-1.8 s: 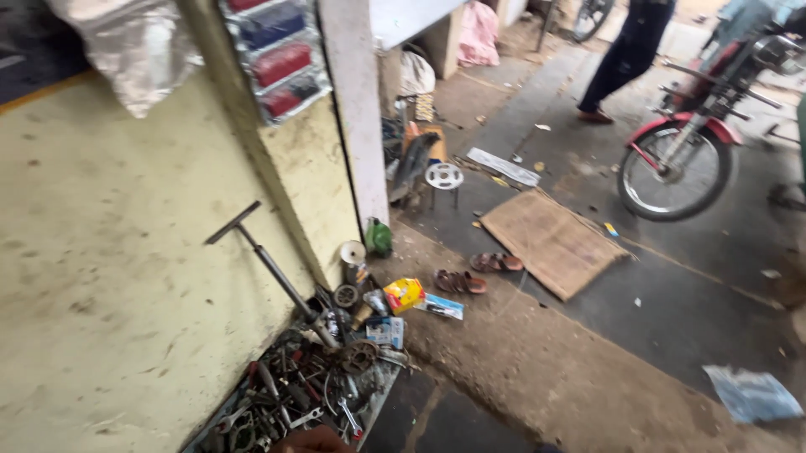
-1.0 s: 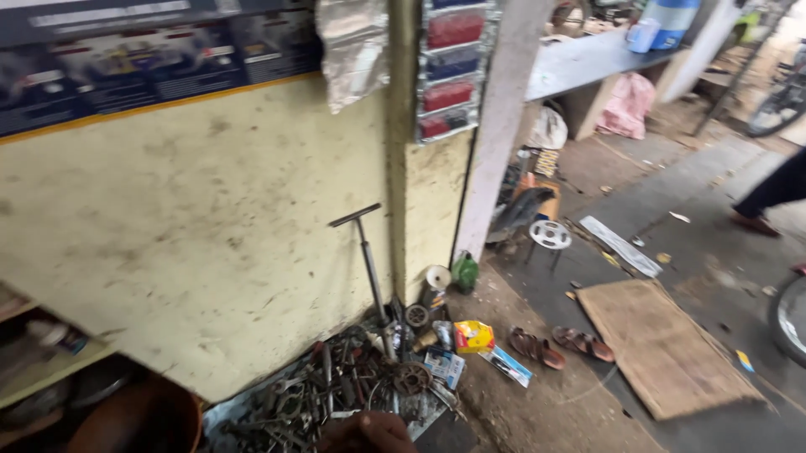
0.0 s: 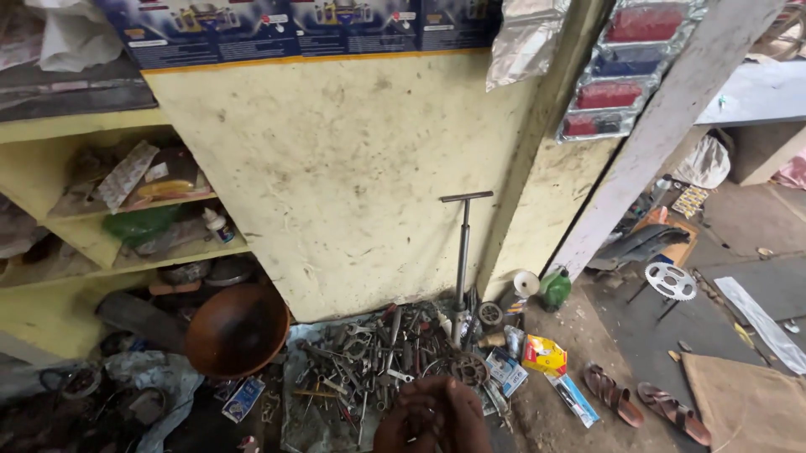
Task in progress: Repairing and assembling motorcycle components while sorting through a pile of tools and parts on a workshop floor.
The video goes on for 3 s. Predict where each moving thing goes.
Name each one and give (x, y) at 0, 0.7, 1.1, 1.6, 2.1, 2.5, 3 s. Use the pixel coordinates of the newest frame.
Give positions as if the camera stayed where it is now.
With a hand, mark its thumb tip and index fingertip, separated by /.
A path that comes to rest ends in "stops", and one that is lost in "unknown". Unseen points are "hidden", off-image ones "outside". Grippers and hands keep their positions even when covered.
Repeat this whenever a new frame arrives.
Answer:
left hand: (434, 427)/(430, 408) (440, 421)/(438, 406) (454, 433)/(446, 419) (458, 437)/(451, 421) (444, 428)/(435, 427) (423, 426)/(417, 421) (423, 416)/(413, 410)
right hand: (454, 382)/(421, 387) (461, 381)/(428, 382) (474, 391)/(443, 384) (478, 392)/(447, 384) (458, 386)/(428, 386) (434, 380)/(406, 387) (431, 370)/(404, 377)

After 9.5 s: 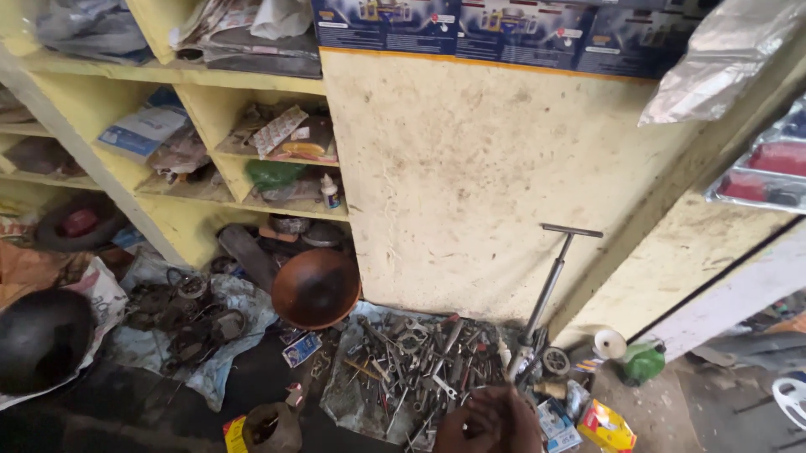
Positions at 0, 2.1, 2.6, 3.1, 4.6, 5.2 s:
right hand: (515, 392)/(493, 393) (506, 403)/(487, 400) (475, 403)/(459, 406) (510, 404)/(492, 407) (486, 404)/(469, 413) (493, 407)/(474, 412)

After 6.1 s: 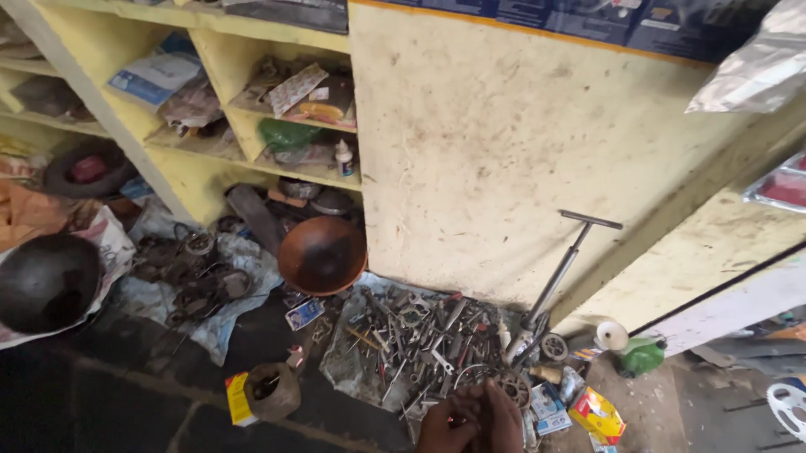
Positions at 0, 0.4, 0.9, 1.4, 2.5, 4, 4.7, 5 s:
left hand: (474, 426)/(475, 410) (478, 424)/(481, 409) (479, 422)/(480, 410) (463, 424)/(462, 405) (453, 401)/(459, 386) (458, 406)/(456, 377) (463, 399)/(461, 393) (452, 393)/(456, 371)
right hand: (494, 386)/(478, 394) (503, 385)/(485, 391) (503, 377)/(485, 384) (480, 378)/(464, 384) (468, 380)/(453, 384) (470, 370)/(457, 371) (479, 360)/(464, 367) (467, 361)/(451, 368)

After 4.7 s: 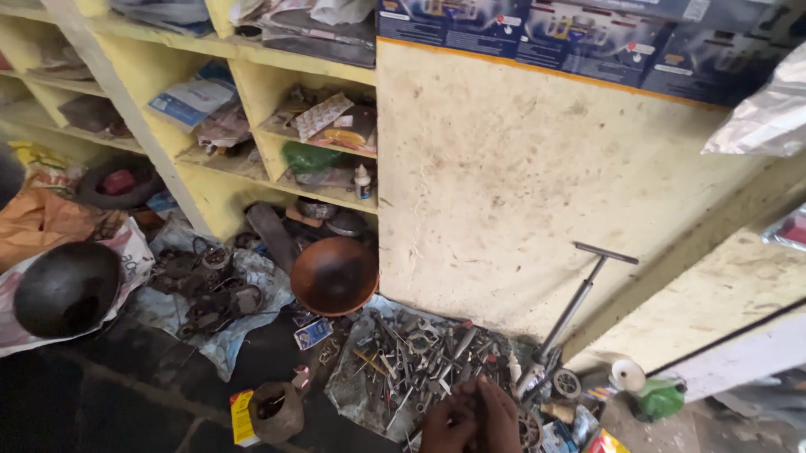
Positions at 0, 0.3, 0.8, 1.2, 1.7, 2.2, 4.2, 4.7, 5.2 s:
left hand: (469, 421)/(467, 415) (458, 415)/(462, 392) (470, 416)/(473, 404) (482, 427)/(482, 420) (480, 427)/(481, 422) (478, 429)/(479, 419) outside outside outside
right hand: (484, 380)/(469, 388) (473, 381)/(457, 388) (488, 386)/(471, 387) (497, 388)/(481, 392) (496, 387)/(480, 394) (492, 390)/(477, 393) outside outside outside

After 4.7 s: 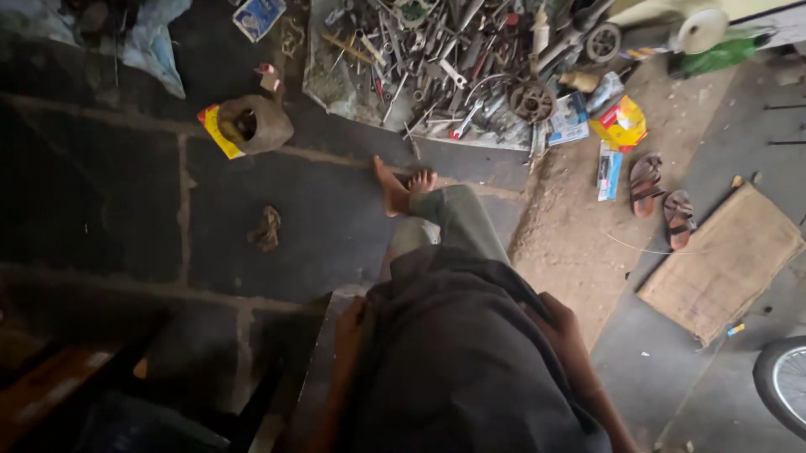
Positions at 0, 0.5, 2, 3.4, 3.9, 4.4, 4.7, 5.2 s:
left hand: (371, 302)/(374, 306) (337, 347)/(339, 338) (354, 226)/(352, 224) unknown
right hand: (523, 305)/(527, 318) (483, 326)/(482, 325) (453, 152)/(453, 147) (472, 151)/(475, 135) (452, 137)/(451, 115) (462, 82)/(468, 74) (451, 96)/(455, 86) (440, 106)/(444, 99)

